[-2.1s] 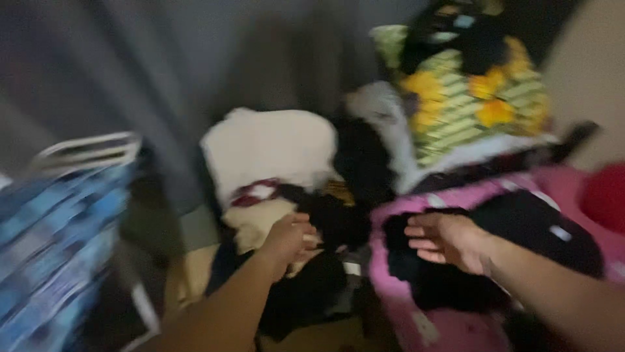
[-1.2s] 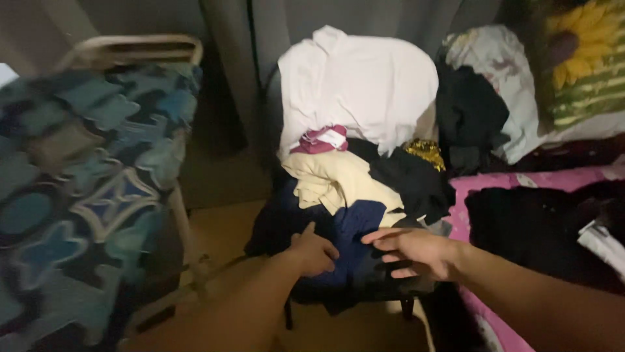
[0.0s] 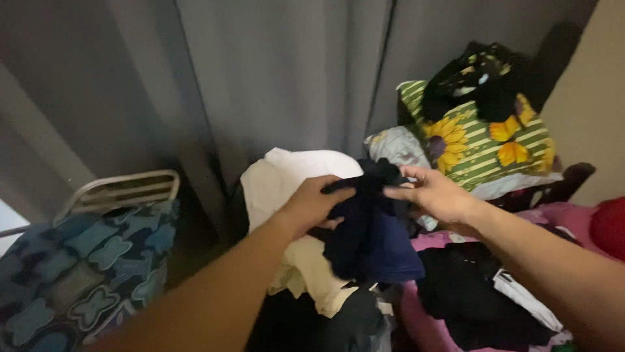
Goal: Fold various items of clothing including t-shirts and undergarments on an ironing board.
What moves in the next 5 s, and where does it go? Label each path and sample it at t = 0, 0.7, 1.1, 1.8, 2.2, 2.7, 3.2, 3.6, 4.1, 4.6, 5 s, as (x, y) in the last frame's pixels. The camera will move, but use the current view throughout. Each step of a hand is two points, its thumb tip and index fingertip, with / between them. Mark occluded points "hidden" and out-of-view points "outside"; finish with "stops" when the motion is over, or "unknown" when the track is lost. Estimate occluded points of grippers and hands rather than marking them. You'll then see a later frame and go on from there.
navy boxer briefs: (374, 227) (345, 181) (209, 240) outside outside outside outside outside outside outside outside
left hand: (354, 191)/(352, 188) (300, 149)/(295, 143) (126, 245)/(104, 224) outside outside outside outside outside outside outside outside
right hand: (389, 194)/(387, 187) (399, 114)/(388, 129) (281, 138)/(287, 151) (12, 254)/(24, 250) outside outside outside outside outside outside/(12, 342) (78, 339)/(98, 325)

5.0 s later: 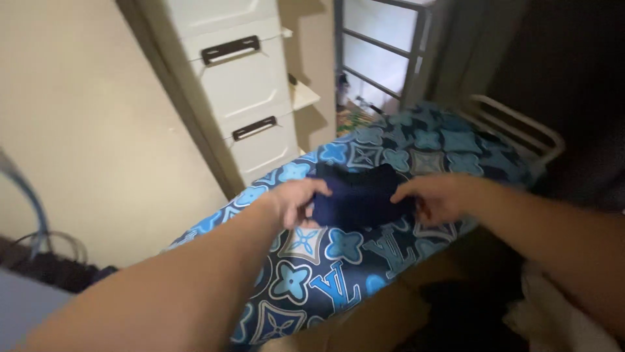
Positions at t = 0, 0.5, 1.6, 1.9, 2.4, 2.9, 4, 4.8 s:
navy boxer briefs: (358, 196) (564, 186) hidden hidden hidden hidden hidden hidden
left hand: (329, 192)/(323, 199) (550, 185)/(560, 154) unknown
right hand: (396, 197)/(403, 196) outside unknown

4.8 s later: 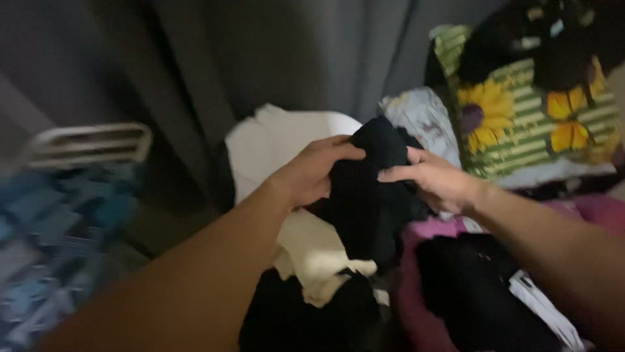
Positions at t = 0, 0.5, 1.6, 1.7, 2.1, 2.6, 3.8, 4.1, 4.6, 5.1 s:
black tank top: (371, 196) (149, 93) outside outside outside outside outside outside outside outside
left hand: (356, 149)/(367, 151) (85, 45)/(69, 11) unknown
right hand: (383, 175)/(375, 153) outside unknown

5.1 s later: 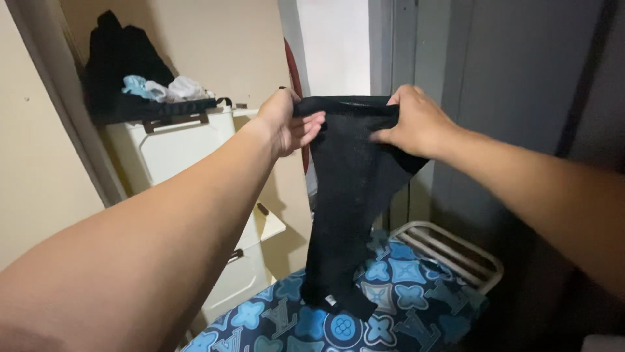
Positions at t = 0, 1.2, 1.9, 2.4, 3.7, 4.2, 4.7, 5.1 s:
black tank top: (352, 191) (315, 288) (317, 282) (233, 293) (315, 318) (290, 334) (300, 279) (289, 193)
left hand: (300, 98)/(316, 108) (196, 285)/(199, 283) (161, 292)/(161, 296) (104, 273)/(97, 269) (273, 251)/(269, 243) (240, 299)/(235, 301) (261, 254)/(257, 242) (225, 176)/(220, 178)
right hand: (380, 129)/(395, 106) (238, 348)/(236, 318) outside outside (398, 306)/(392, 300) (288, 275)/(272, 245) (292, 219)/(293, 214) (331, 141)/(333, 138)

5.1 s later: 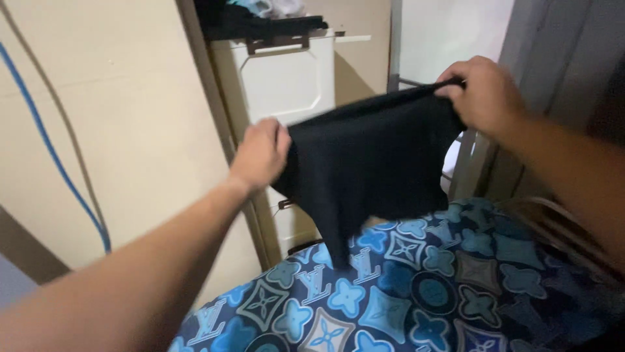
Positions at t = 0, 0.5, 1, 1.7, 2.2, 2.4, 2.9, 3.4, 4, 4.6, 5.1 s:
black tank top: (366, 161) (373, 179) (389, 243) (404, 307) (390, 292) (387, 291) (360, 280) (375, 289) (383, 277) (381, 190) (385, 155)
left hand: (287, 130)/(280, 131) (263, 162)/(263, 154) (280, 277)/(280, 257) outside (305, 335)/(290, 332) (314, 320)/(301, 311) (352, 274)/(351, 272) (367, 267)/(360, 287) (359, 234)/(359, 236) (322, 116)/(321, 128) (316, 91)/(320, 88)
right hand: (437, 95)/(440, 90) (462, 134)/(460, 126) (497, 224)/(494, 218) (530, 327)/(556, 339) (483, 295)/(482, 293) (460, 276)/(464, 264) (366, 298)/(376, 285) (383, 321)/(386, 317) (423, 317)/(412, 305) (450, 149)/(468, 134) (464, 95)/(457, 88)

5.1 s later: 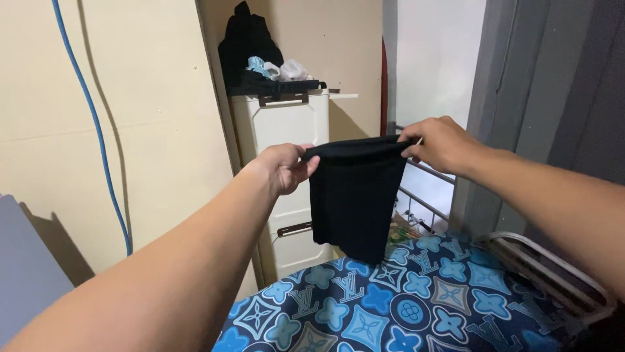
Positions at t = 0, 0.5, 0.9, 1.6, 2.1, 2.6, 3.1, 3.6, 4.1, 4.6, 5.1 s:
black tank top: (356, 198) (345, 214) (347, 223) (376, 256) (377, 338) (355, 296) (345, 270) (345, 270) (345, 270) (429, 276) outside
left hand: (305, 150)/(308, 148) (311, 172)/(304, 178) (310, 187)/(304, 192) (330, 260)/(321, 254) outside (321, 265)/(315, 261) (348, 272)/(343, 250) (337, 284)/(326, 263) (363, 314)/(355, 269) (418, 257)/(433, 272) outside
right hand: (406, 155)/(402, 150) (381, 167)/(383, 166) (386, 179)/(387, 167) (422, 248)/(419, 242) outside (386, 266)/(387, 264) (349, 267)/(348, 248) (341, 282)/(344, 259) (365, 284)/(369, 261) (463, 287)/(449, 294) outside

